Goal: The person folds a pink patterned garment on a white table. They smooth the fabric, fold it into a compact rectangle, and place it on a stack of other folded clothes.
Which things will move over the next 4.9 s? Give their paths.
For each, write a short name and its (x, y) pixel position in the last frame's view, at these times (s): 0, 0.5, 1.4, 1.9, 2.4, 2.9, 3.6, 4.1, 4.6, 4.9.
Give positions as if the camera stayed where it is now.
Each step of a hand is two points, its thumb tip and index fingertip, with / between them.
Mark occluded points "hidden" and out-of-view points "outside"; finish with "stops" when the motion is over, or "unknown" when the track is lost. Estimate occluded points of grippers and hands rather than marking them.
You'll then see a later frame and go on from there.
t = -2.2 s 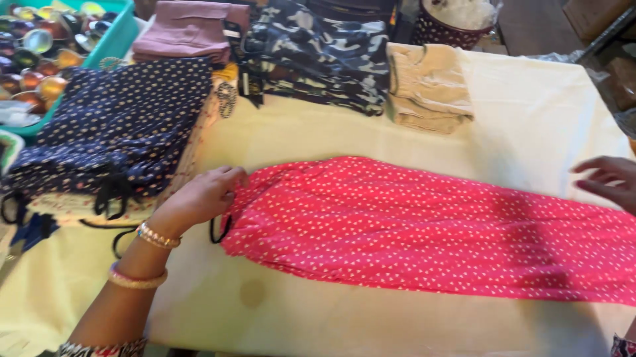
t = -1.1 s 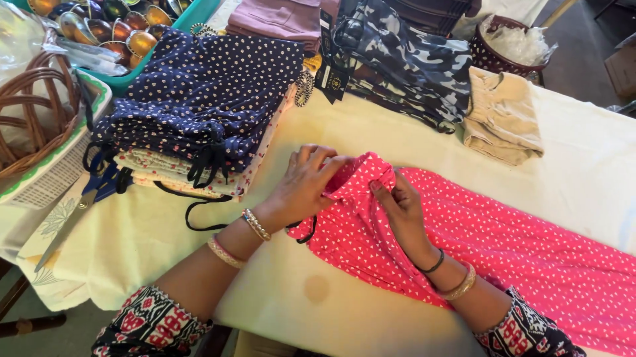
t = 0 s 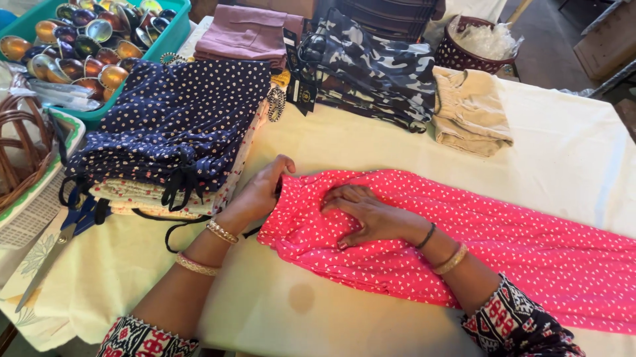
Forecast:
pink patterned pants: (477, 243) (481, 252) (503, 262) (509, 270) (495, 266) (490, 260) (482, 259) (477, 260) (473, 259) (467, 254)
left hand: (293, 192)/(291, 173) (286, 188)/(289, 174) (329, 244)/(340, 208) (375, 207)/(368, 180) (406, 179)/(414, 177) (423, 227)/(426, 198) (426, 255)/(452, 232) (428, 267)/(455, 260) (426, 268)/(449, 233) (425, 268)/(447, 229)
right hand: (342, 248)/(330, 213) (345, 268)/(325, 243) (389, 347)/(365, 305) (427, 326)/(424, 303) (436, 322)/(431, 307) (452, 270)/(451, 235) (552, 256)/(566, 235) (499, 211)/(505, 206) (499, 247)/(506, 218) (550, 271)/(568, 249)

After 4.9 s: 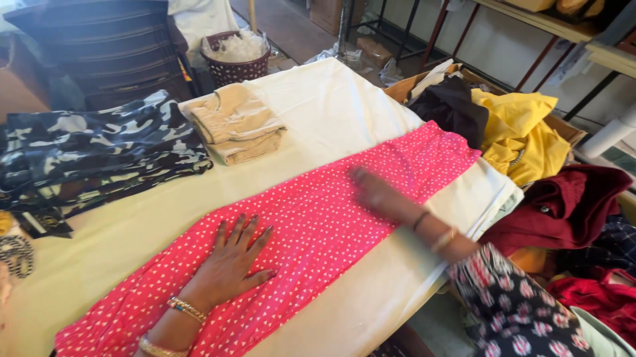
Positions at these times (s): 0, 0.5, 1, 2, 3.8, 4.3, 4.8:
pink patterned pants: (303, 228) (312, 225) (312, 222) (304, 232) (228, 213) (180, 138) (244, 239)
left hand: (275, 272)/(269, 227) (277, 270)/(271, 226) (266, 259)/(257, 216) outside/(231, 344) unknown
right hand: (362, 191)/(362, 167) (397, 183)/(397, 164) (434, 139)/(446, 128) (427, 197)/(423, 187) (456, 131)/(450, 122) (419, 88)/(417, 76) (438, 156)/(423, 156)

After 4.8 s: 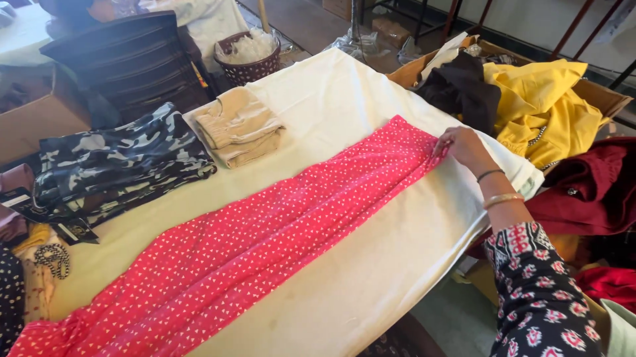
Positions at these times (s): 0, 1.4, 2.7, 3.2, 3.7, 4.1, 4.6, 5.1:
pink patterned pants: (253, 243) (272, 215) (279, 207) (280, 204) (278, 200) (271, 209) (272, 216) (272, 218)
right hand: (450, 146)/(435, 147) (408, 127)/(416, 124) (427, 129)/(437, 126) (429, 116)/(425, 110) (406, 111)/(411, 105) (405, 107)/(404, 105) (424, 133)/(433, 126) (437, 156)/(437, 142)

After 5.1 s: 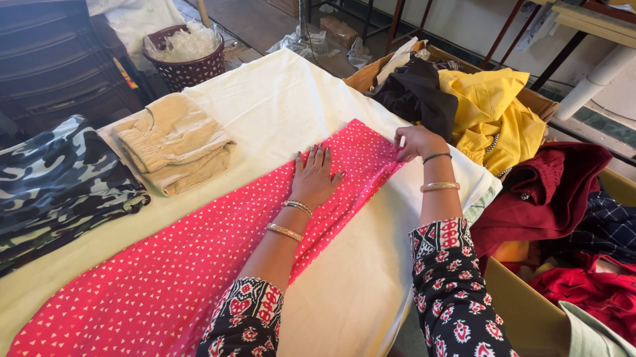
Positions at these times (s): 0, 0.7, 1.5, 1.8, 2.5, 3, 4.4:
pink patterned pants: (224, 243) (223, 243) (221, 243) (222, 243) (223, 242) (215, 262) (208, 259)
left hand: (342, 173)/(327, 149) (380, 216)/(383, 183) (358, 196)/(354, 163) (358, 196)/(354, 162) (363, 204)/(368, 177) (306, 181)/(281, 157) (115, 298)/(109, 292)
right hand: (398, 163)/(397, 148) (373, 153)/(376, 146) (395, 142)/(398, 139) (389, 156)/(390, 138) (344, 150)/(340, 139) (360, 138)/(356, 125) (339, 124)/(344, 111)

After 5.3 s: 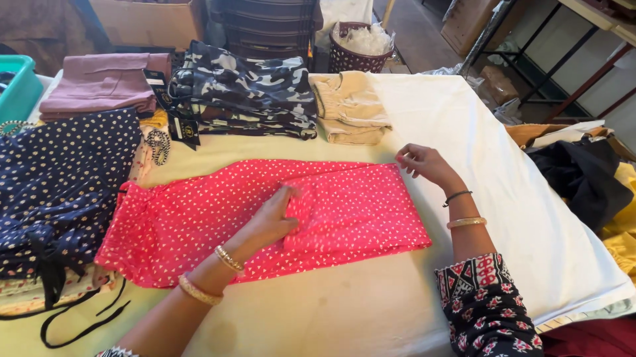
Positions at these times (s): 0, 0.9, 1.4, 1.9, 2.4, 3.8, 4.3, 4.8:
left hand: (296, 221)/(298, 196) (320, 233)/(323, 201) (329, 262)/(328, 258) (330, 263)/(329, 260) (332, 255)/(333, 251) (334, 232)/(334, 194) (360, 290)/(372, 241) (366, 270)/(371, 251)
right hand: (399, 158)/(397, 160) (332, 201)/(330, 193) (324, 211)/(305, 199) (325, 187)/(312, 172) (340, 186)/(328, 185) (392, 179)/(399, 178) (384, 178)/(387, 174) (358, 178)/(358, 171)

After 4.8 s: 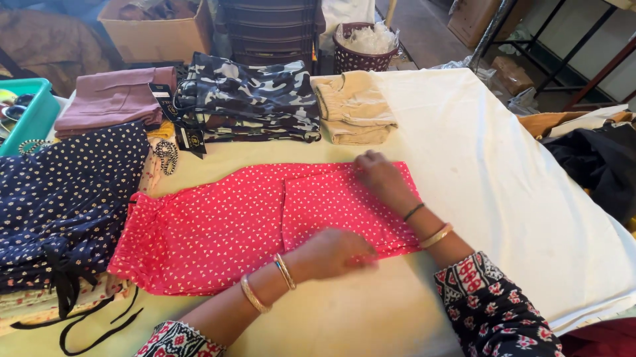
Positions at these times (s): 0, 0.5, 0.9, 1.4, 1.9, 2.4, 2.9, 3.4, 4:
pink patterned pants: (273, 220) (277, 219) (283, 220) (286, 219) (292, 220) (294, 222) (287, 224) stops
left hand: (368, 270)/(373, 250) (328, 218)/(316, 182) (319, 204)/(308, 171) (316, 211)/(325, 183) (404, 154)/(405, 101) (357, 192)/(352, 144) (334, 214)/(329, 172) (334, 221)/(327, 178) (333, 239)/(338, 196)
right hand: (357, 177)/(358, 170) (350, 202)/(359, 171) (413, 188)/(427, 169) (360, 273)/(347, 262) (359, 223)/(351, 205) (396, 207)/(401, 184) (403, 221)/(402, 202) (417, 252)/(427, 242) (397, 189)/(405, 162)

